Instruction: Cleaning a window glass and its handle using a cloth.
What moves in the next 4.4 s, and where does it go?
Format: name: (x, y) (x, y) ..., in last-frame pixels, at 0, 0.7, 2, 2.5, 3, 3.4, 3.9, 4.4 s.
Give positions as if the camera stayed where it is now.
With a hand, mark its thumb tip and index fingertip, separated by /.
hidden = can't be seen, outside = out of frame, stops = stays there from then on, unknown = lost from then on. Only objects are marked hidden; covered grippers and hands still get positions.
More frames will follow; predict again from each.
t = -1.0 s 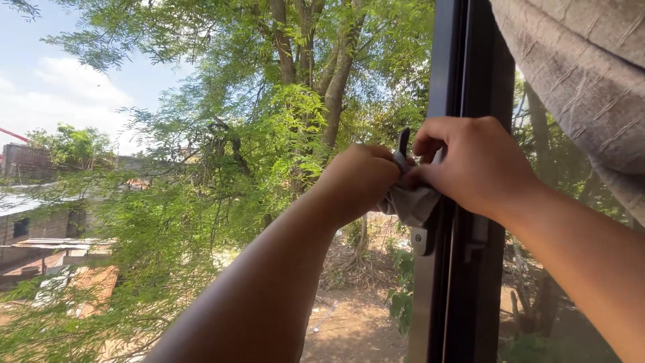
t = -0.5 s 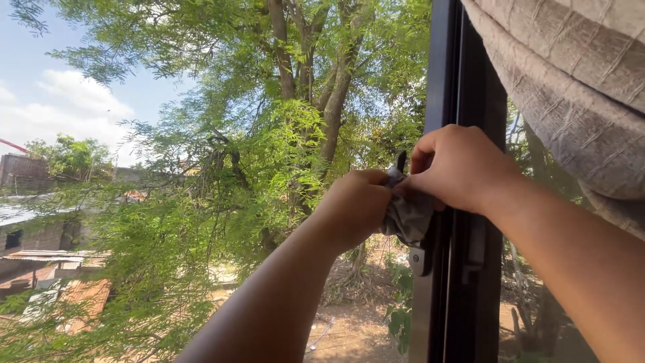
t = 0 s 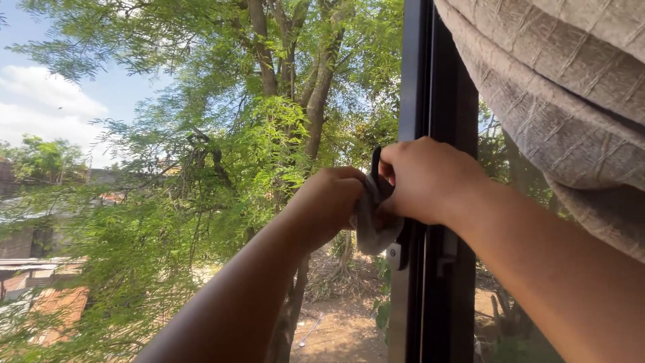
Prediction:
gray cleaning cloth: (373, 219) (376, 219) (386, 201) (387, 203) (392, 201) (389, 180) (390, 190) (394, 153)
left hand: (358, 194)/(375, 198) (381, 211)/(373, 193) (391, 217)/(379, 196) (400, 209)/(383, 206) (405, 204)/(381, 195) (393, 188)/(379, 180) (401, 189)/(381, 187) (392, 135)/(362, 175)
right hand: (383, 220)/(394, 186) (393, 251)/(391, 186) (387, 176)/(384, 177) (380, 191)/(384, 155) (381, 180)/(388, 144) (383, 148)/(381, 151) (382, 160)/(378, 161) (410, 150)/(399, 139)

